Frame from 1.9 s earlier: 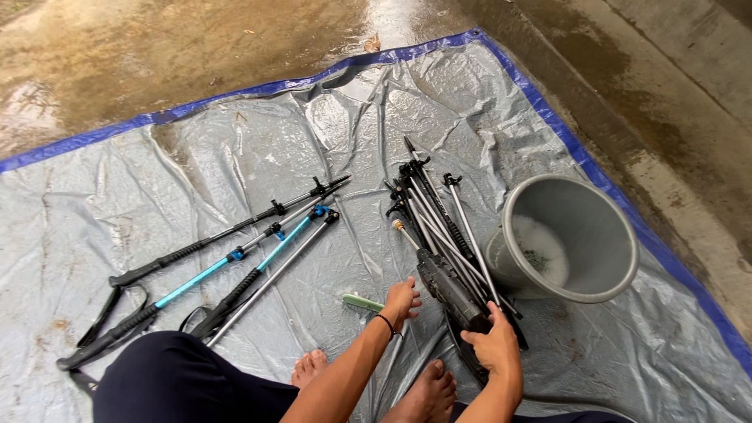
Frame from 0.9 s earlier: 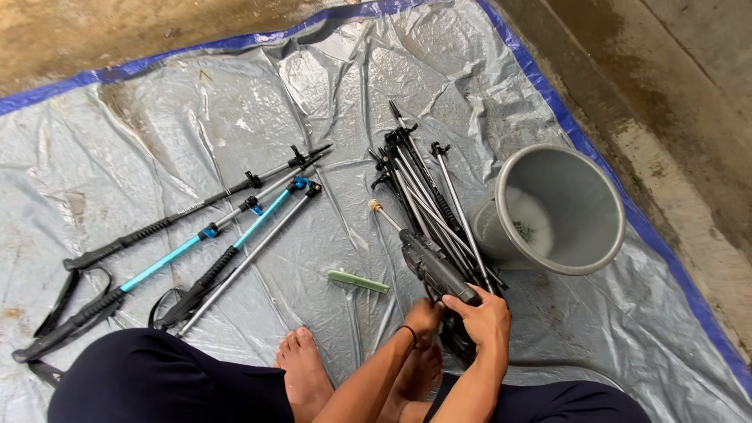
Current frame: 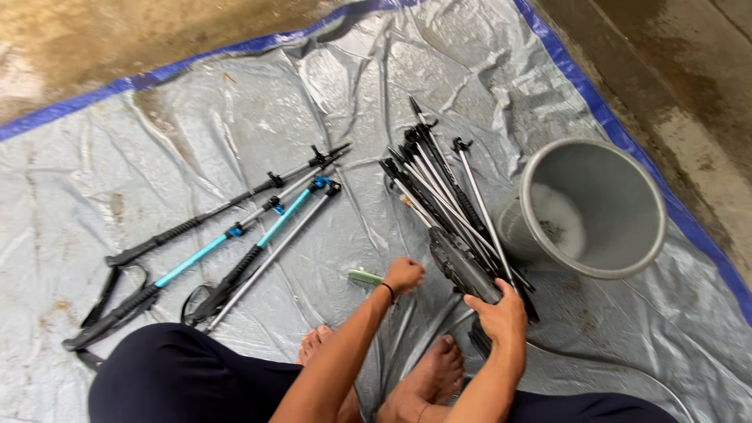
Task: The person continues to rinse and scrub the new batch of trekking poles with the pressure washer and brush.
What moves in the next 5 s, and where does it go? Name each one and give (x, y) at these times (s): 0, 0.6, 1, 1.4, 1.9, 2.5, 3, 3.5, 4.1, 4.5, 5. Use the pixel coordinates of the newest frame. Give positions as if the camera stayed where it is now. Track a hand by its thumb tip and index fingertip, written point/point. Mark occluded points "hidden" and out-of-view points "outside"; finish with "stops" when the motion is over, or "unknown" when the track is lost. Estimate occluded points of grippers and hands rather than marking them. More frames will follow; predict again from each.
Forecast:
green scrub brush: (368, 278) (366, 278) (392, 269) (584, 169) (546, 221) (558, 185) (575, 131) (384, 144) (365, 175) (388, 185) (405, 184)
silver pole section with blue clamp: (275, 254) (292, 280) (311, 265) (390, 163) (409, 164) (465, 162) (418, 200) (320, 246) (371, 170) (378, 156) (373, 163)
left hand: (430, 270)/(434, 273) (327, 255)/(312, 255) (346, 232)/(337, 236) (399, 177)/(388, 198) (399, 176)/(388, 208) (453, 172)/(449, 192) (413, 221)/(413, 212) (365, 170)/(370, 168) (372, 145)/(404, 155) (377, 157)/(400, 138) (388, 165)/(408, 149)
right hand: (463, 297)/(497, 282) (362, 287)/(370, 267) (399, 285)/(397, 287) (585, 173)/(579, 186) (533, 244)/(543, 251) (534, 233)/(534, 241) (598, 155)/(599, 147) (385, 172)/(404, 165) (382, 197)/(377, 169) (402, 204)/(388, 190) (418, 188)/(382, 202)

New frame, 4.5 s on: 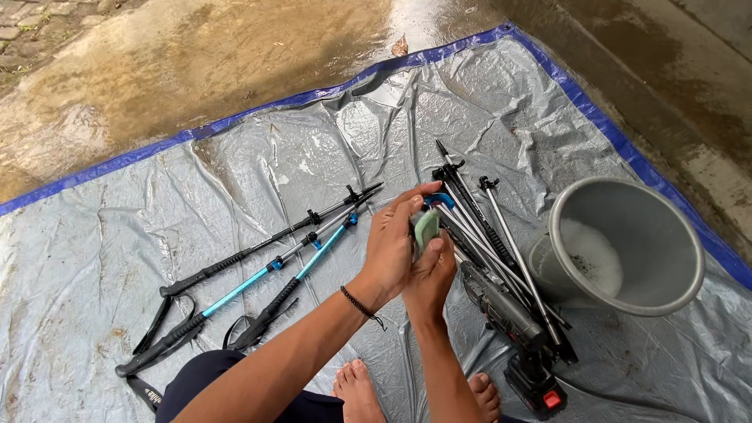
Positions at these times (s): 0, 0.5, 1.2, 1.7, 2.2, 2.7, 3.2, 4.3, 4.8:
green scrub brush: (427, 229) (443, 229) (441, 239) (456, 235) (449, 230) (454, 252) (463, 239) (459, 243) (462, 249)
silver pole section with blue clamp: (425, 208) (428, 217) (439, 214) (440, 214) (443, 211) (451, 221) (438, 217) (439, 229) (446, 233)
left hand: (417, 205)/(437, 188) (427, 211)/(445, 198) (435, 208)/(453, 198) (441, 214)/(445, 199) (445, 207)/(448, 193) (454, 223)/(452, 210) (448, 223)/(444, 217) (444, 231)/(462, 229) (443, 215)/(468, 217)
right hand: (438, 246)/(424, 232) (453, 231)/(419, 244) (458, 248)/(435, 251) (467, 247)/(450, 240) (460, 245)/(450, 244) (461, 269)/(451, 274) (469, 253)/(463, 249) (467, 255)/(433, 259) (473, 259)/(436, 261)

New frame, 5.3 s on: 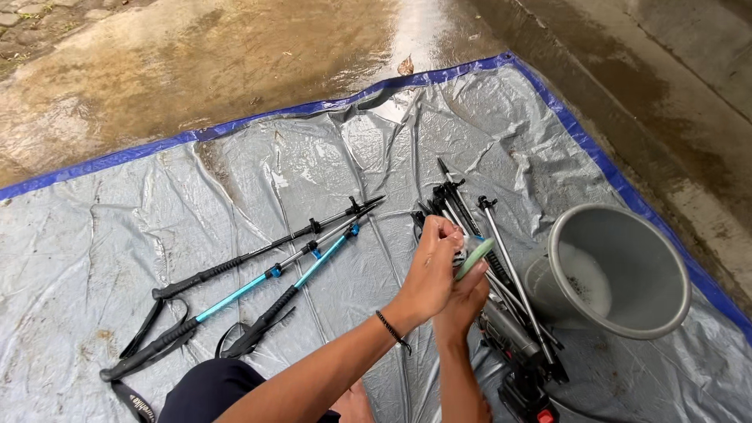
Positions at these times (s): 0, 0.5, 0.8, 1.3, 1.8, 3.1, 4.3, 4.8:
green scrub brush: (474, 258) (483, 252) (467, 253) (473, 241) (442, 262) (460, 264) stops
silver pole section with blue clamp: (459, 250) (463, 249) (454, 247) (457, 244) (439, 247) (459, 243) (462, 253) (463, 242)
left hand: (457, 243)/(456, 245) (460, 243)/(464, 233) (465, 258)/(456, 247) (450, 234)/(459, 237) (435, 235)/(437, 249) (458, 233)/(466, 243) (459, 246)/(472, 245) (468, 238)/(469, 236)
right hand: (475, 257)/(439, 266) (474, 279)/(435, 285) (475, 265)/(434, 277) (478, 259)/(458, 279) (447, 282)/(426, 289) (466, 275)/(434, 278) (468, 280)/(433, 291) (457, 280)/(457, 269)

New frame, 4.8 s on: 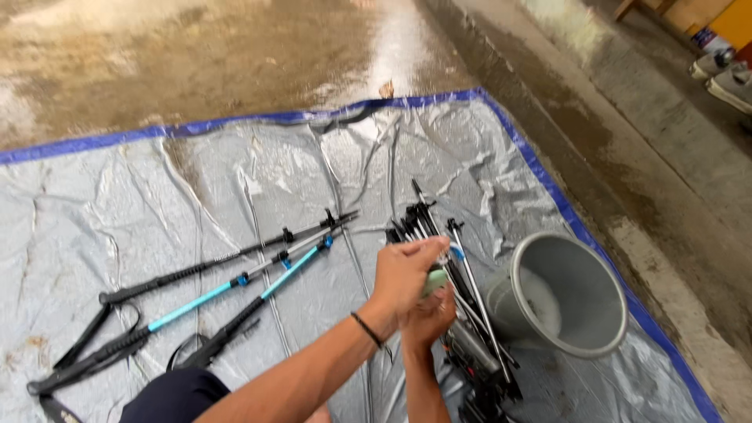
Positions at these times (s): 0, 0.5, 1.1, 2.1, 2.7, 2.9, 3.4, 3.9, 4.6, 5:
green scrub brush: (435, 281) (450, 277) (425, 290) (439, 278) (415, 295) (416, 288) (440, 277) (421, 290) (429, 292) (440, 287)
silver pole section with blue clamp: (445, 256) (446, 265) (438, 262) (439, 260) (440, 261) (444, 260) (440, 257) (433, 257) (442, 273) (435, 278)
left hand: (451, 253)/(450, 251) (445, 253)/(461, 251) (435, 247)/(431, 251) (441, 246)/(431, 255) (440, 242)/(457, 257) (442, 243)/(458, 261) (437, 247)/(435, 260) (429, 242)/(426, 252) (445, 255)/(450, 262) (456, 256)/(444, 259)
right hand: (432, 294)/(432, 284) (461, 284)/(434, 287) (439, 296)/(408, 309) (452, 293)/(422, 297) (429, 305)/(417, 298) (432, 303)/(426, 292) (457, 292)/(437, 283) (433, 299)/(408, 296) (430, 303)/(401, 302) (426, 301)/(434, 284)

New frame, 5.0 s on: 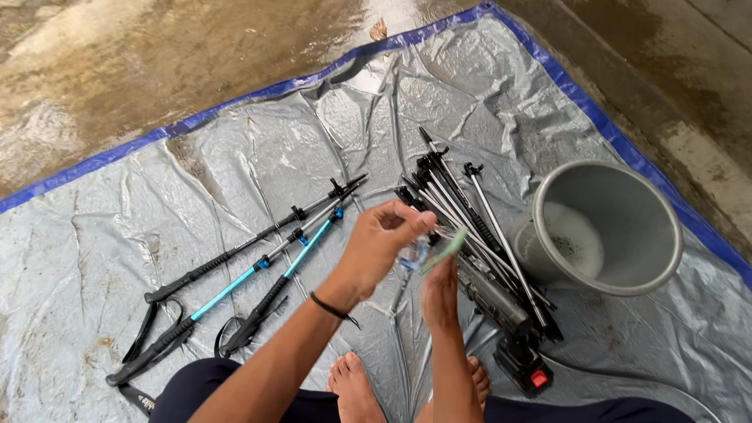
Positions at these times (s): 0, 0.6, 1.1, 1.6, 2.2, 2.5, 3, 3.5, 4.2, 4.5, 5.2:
green scrub brush: (444, 250) (423, 267) (442, 266) (438, 255) (440, 248) (430, 250) (428, 265) (440, 265) (458, 267) (435, 265) (423, 268)
silver pole section with blue clamp: (418, 251) (413, 252) (423, 260) (428, 249) (421, 249) (412, 245) (415, 248) (416, 250) (434, 261) (415, 248) (407, 242)
left hand: (438, 223)/(427, 228) (413, 219)/(418, 240) (440, 236)/(429, 239) (431, 228)/(431, 244) (435, 224)/(432, 240) (416, 220)/(415, 241) (422, 226)/(419, 242) (414, 230)/(405, 252) (422, 237)/(427, 255) (401, 230)/(404, 250) (392, 222)/(402, 244)
right hand: (429, 268)/(439, 247) (433, 275)/(418, 259) (450, 272)/(420, 276) (448, 265)/(419, 266) (452, 251)/(428, 245) (448, 262)/(418, 255) (442, 270)/(424, 253) (420, 267)/(399, 254) (472, 278)/(450, 274) (447, 272)/(425, 300) (434, 281)/(403, 289)

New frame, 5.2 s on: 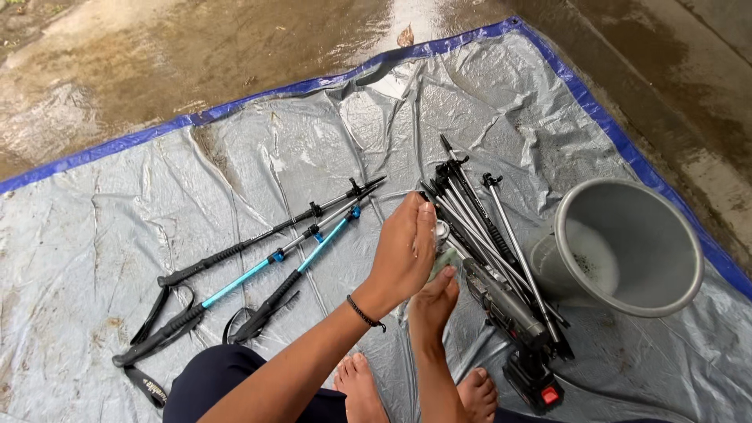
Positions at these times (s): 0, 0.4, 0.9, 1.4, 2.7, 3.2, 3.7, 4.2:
green scrub brush: (442, 264) (444, 265) (434, 250) (455, 232) (476, 231) (482, 226) (463, 233) (459, 209)
silver pole section with blue clamp: (439, 231) (442, 234) (431, 231) (445, 222) (472, 223) (465, 221) (463, 213) (441, 209)
left hand: (427, 211)/(433, 234) (435, 211)/(430, 234) (435, 214)/(453, 214) (441, 213)/(461, 204) (473, 211)/(477, 217) (460, 195)/(471, 208) (461, 199)/(468, 200) (437, 197)/(440, 205)
right hand: (452, 278)/(420, 284) (456, 276)/(421, 281) (445, 248)/(424, 242) (469, 224)/(440, 225) (489, 239)/(465, 247) (491, 229)/(464, 235) (478, 238)/(444, 242) (475, 217)/(456, 250)

